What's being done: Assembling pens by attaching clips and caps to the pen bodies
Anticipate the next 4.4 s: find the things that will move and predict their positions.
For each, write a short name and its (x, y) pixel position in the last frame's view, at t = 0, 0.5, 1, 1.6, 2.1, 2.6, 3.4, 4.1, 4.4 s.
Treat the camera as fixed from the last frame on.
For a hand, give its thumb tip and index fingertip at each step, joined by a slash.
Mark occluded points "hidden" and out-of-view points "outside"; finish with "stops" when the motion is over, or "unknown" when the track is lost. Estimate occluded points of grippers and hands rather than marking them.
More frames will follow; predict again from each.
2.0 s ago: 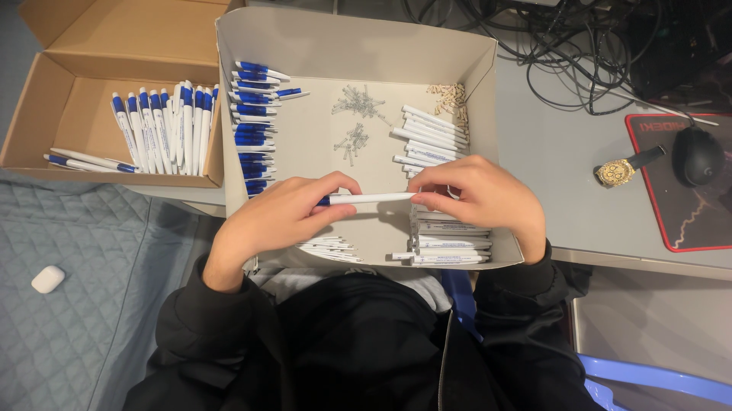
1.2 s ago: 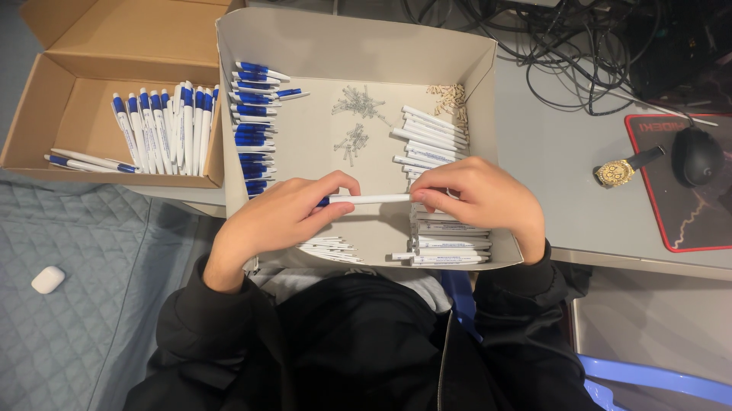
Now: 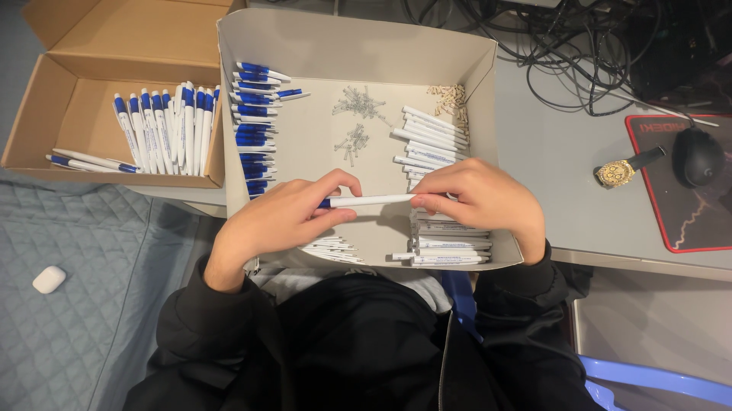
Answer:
white pen with blue grip: (364, 201) (364, 199) (366, 199) (366, 201) (365, 200) (365, 193) (112, 59) (172, 128) hidden
left hand: (354, 218)/(355, 199) (354, 212)/(355, 201) (348, 197)/(357, 202) (347, 195)/(352, 208) (351, 213)/(353, 200) (341, 199)/(355, 183) (82, 48)/(58, 19) (174, 102)/(168, 75) (199, 91)/(186, 71)
right hand: (414, 195)/(425, 213) (420, 194)/(416, 209) (414, 204)/(414, 204) (414, 200)/(401, 199) (416, 196)/(411, 211) (423, 193)/(428, 211) (418, 201)/(416, 206) stops

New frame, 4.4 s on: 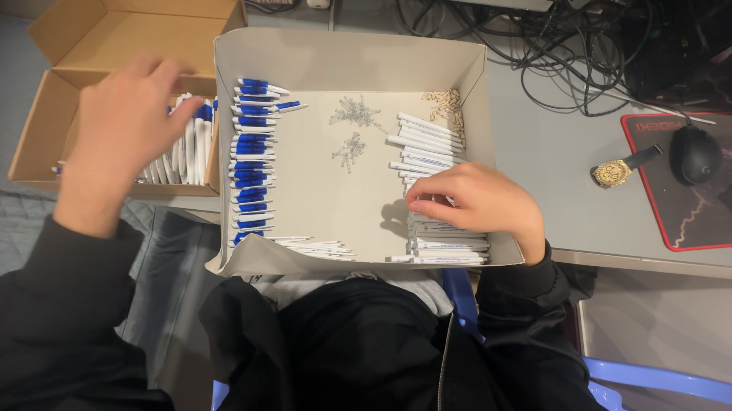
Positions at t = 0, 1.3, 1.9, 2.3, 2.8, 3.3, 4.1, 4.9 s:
thin white ink refill: hidden (305, 237) (324, 141) (334, 146) (335, 147) (333, 126) (332, 121) (329, 116)
left hand: (199, 101)/(187, 82) (289, 233)/(288, 236) (323, 152)/(321, 147) (330, 167)/(331, 154) (330, 163)/(326, 160) (337, 135)/(329, 135) (332, 131)/(331, 127) (342, 128)/(345, 130)

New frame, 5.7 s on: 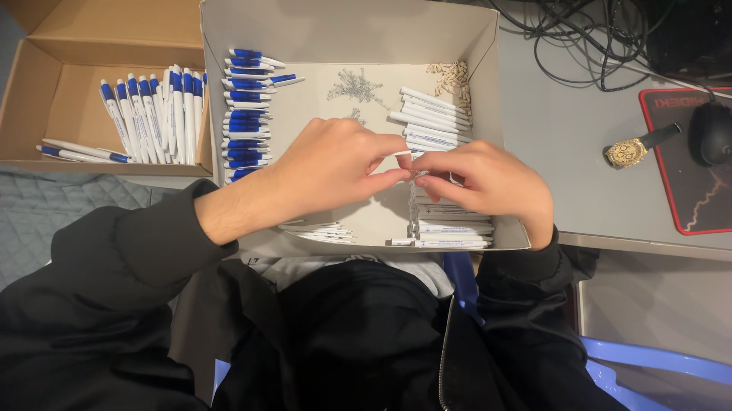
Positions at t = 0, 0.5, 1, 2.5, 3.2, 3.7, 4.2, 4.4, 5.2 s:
thin white ink refill: (391, 155) (393, 161) (390, 160) (388, 156) (405, 168) (376, 155) (339, 135) (335, 135) (330, 131)
small metal spring: (412, 175) (417, 165) (419, 169) (426, 163) (418, 168) (396, 156) (357, 135) stops
white pen barrel: (430, 99) (430, 99) (430, 99) (430, 99) (430, 99) (430, 99) (430, 99) (427, 103) (400, 145)
left hand: (393, 171)/(395, 170) (392, 172)/(391, 175) (400, 174)/(401, 179) (382, 158)/(371, 164) (405, 171)/(393, 169) (380, 162)/(379, 153) (337, 139)/(339, 128) (334, 133)/(337, 132) (332, 138)/(334, 124)
right hand: (425, 179)/(416, 185) (430, 158)/(419, 170) (425, 172)/(425, 176) (433, 158)/(442, 182) (431, 166)/(429, 183) (428, 147)/(426, 148) (421, 92)/(424, 93) (422, 94)/(424, 95) (402, 146)/(407, 141)

